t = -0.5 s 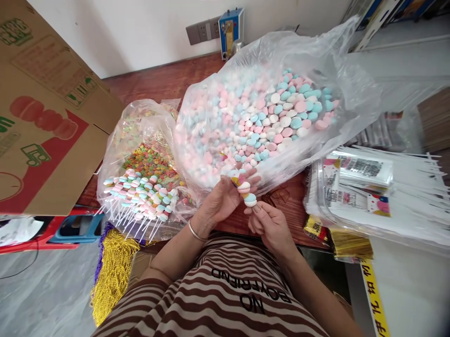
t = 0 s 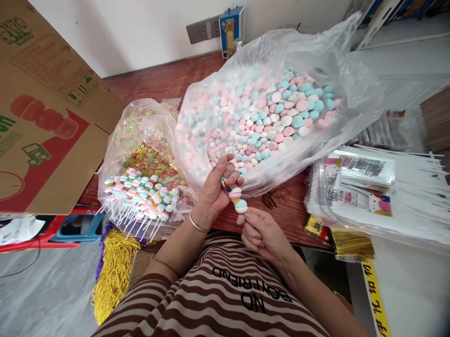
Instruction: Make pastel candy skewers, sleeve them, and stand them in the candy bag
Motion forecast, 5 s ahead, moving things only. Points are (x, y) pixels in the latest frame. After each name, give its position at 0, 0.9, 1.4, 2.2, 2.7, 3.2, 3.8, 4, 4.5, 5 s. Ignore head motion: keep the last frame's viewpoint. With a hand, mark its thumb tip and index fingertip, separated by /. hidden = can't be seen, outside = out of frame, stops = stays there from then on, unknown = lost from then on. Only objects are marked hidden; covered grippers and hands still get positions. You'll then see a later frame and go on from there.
pastel candy skewer: (237, 198) (240, 193) (241, 191) (241, 196) (243, 197) (243, 192) (244, 187) (246, 180) (255, 173) (250, 174)
clear printed candy sleeve: (226, 183) (223, 165) (222, 164) (224, 173) (224, 172) (227, 168) (231, 165) (234, 161) (240, 144) (228, 148)
left hand: (227, 155)/(232, 157) (229, 157)/(240, 171) (226, 161)/(233, 153) (220, 159)/(234, 164) (220, 157)/(235, 166) (229, 158)/(236, 170) (228, 157)/(245, 168) (233, 158)/(250, 168) (239, 157)/(253, 149) (236, 131)/(244, 140)
right hand: (245, 211)/(239, 222) (249, 208)/(248, 214) (253, 204)/(248, 212) (250, 214)/(248, 210) (253, 210)/(249, 225) (252, 209)/(247, 209) (253, 202)/(248, 204) (254, 195)/(249, 200) (261, 189)/(252, 198) (261, 195)/(258, 190)

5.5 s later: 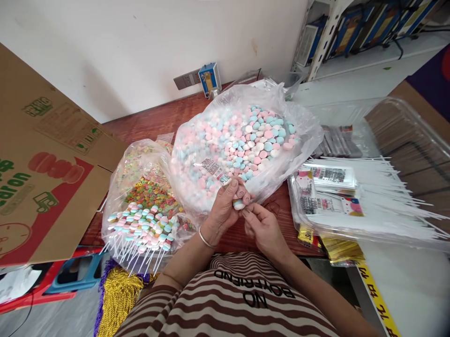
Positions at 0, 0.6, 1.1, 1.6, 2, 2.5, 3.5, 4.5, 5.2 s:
pastel candy skewer: (236, 199) (234, 200) (235, 199) (235, 202) (233, 196) (231, 199) (236, 195) (233, 196) (243, 188)
clear printed candy sleeve: (220, 175) (218, 183) (218, 181) (216, 180) (221, 182) (214, 173) (221, 177) (216, 180) (232, 172)
left hand: (236, 177)/(240, 183) (219, 168)/(228, 181) (219, 167)/(228, 181) (212, 169)/(228, 183) (219, 169)/(231, 180) (220, 171)/(226, 173) (224, 170)/(230, 179) (214, 164)/(221, 169) (237, 191)/(232, 185)
right hand: (244, 210)/(244, 218) (246, 212)/(243, 223) (247, 214)/(245, 208) (246, 214)/(244, 225) (241, 209)/(240, 212) (240, 214)/(242, 221) (247, 210)/(243, 211) (246, 211)/(244, 211) (251, 200)/(250, 208)

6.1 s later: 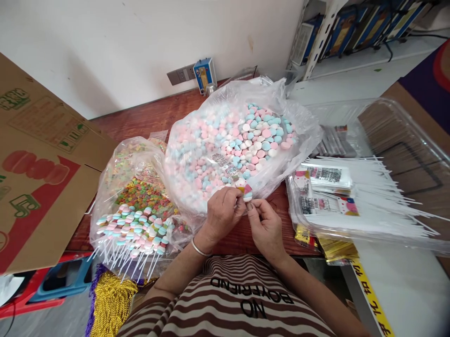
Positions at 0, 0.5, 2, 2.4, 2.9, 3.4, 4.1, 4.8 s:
pastel candy skewer: (244, 189) (229, 195) (232, 193) (233, 194) (236, 197) (233, 193) (232, 193) (237, 192)
clear printed candy sleeve: (231, 171) (213, 179) (218, 180) (221, 181) (227, 181) (222, 181) (221, 182) (229, 182)
left hand: (240, 198)/(243, 199) (218, 167)/(222, 167) (212, 164)/(224, 173) (226, 166)/(228, 171) (225, 167)/(235, 176) (211, 165)/(226, 172) (218, 174)/(229, 179) (229, 177)/(240, 183)
right hand: (249, 205)/(246, 209) (239, 210)/(238, 206) (244, 209)/(241, 207) (247, 210)/(246, 207) (244, 206)/(243, 215) (249, 209)/(246, 219) (245, 209)/(242, 200) (245, 204)/(244, 211)

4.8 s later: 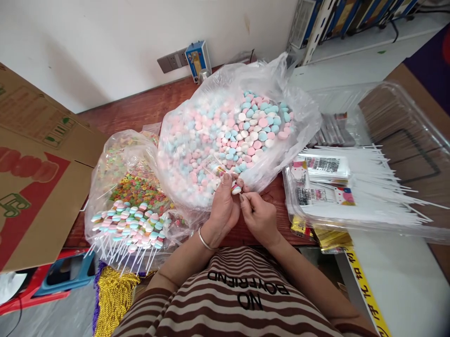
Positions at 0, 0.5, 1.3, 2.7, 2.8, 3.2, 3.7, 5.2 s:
pastel candy skewer: (233, 185) (228, 188) (229, 187) (241, 177) (241, 177) (242, 177) (232, 185) (238, 180)
clear printed candy sleeve: (224, 175) (217, 180) (219, 177) (234, 164) (234, 166) (234, 166) (222, 175) (237, 169)
left hand: (223, 170)/(236, 176) (214, 161)/(221, 170) (216, 166)/(229, 173) (238, 189)/(236, 185) (239, 190)/(238, 189) (239, 190)/(236, 186) (230, 168)/(231, 165) (236, 193)/(237, 188)
right hand: (240, 198)/(239, 204) (240, 203)/(238, 202) (240, 203)/(239, 199) (247, 197)/(244, 202) (248, 197)/(245, 202) (252, 194)/(249, 198) (244, 200)/(236, 208) (241, 203)/(241, 212)

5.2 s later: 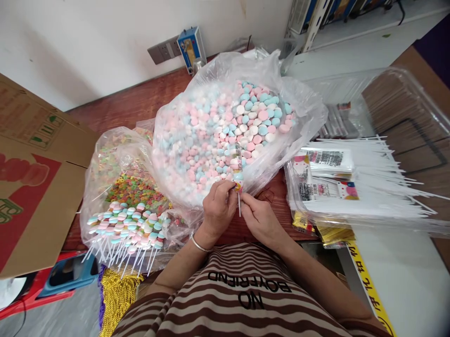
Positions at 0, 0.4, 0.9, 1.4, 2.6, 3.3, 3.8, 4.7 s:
pastel candy skewer: (238, 178) (242, 181) (249, 183) (237, 184) (206, 208) (243, 216) (249, 210) (260, 243)
clear printed candy sleeve: (237, 166) (241, 173) (247, 175) (232, 176) (204, 206) (244, 215) (255, 206) (269, 248)
gold twist tie: hidden hidden hidden hidden hidden (248, 213) (236, 218) (236, 231)
left hand: (236, 191)/(237, 186) (240, 195)/(240, 193) (246, 201)/(250, 202) (246, 197)/(241, 195) (224, 220)/(226, 221) (221, 222)/(231, 216) (235, 220)/(237, 218) (233, 228)/(234, 227)
right hand: (242, 202)/(242, 211) (243, 206)/(244, 221) (249, 205)/(250, 217) (251, 214)/(241, 211) (256, 214)/(254, 219) (253, 221)/(252, 227) (240, 222)/(244, 231) (236, 233)/(238, 235)

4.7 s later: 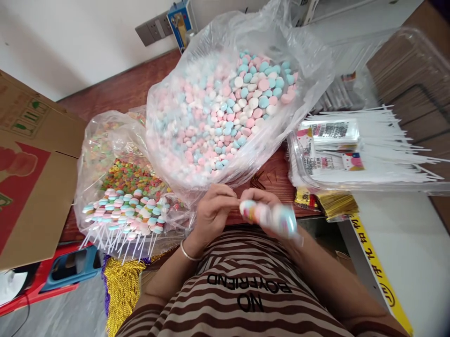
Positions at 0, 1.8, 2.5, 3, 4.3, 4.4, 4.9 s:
clear printed candy sleeve: hidden hidden (304, 133) (340, 104) (223, 186) (219, 187) (210, 188)
right hand: (239, 206)/(241, 210) (214, 252)/(211, 251) (300, 135)/(298, 130) (366, 92)/(349, 103) (237, 184)/(245, 197) (233, 186)/(243, 199) (233, 192)/(229, 189)

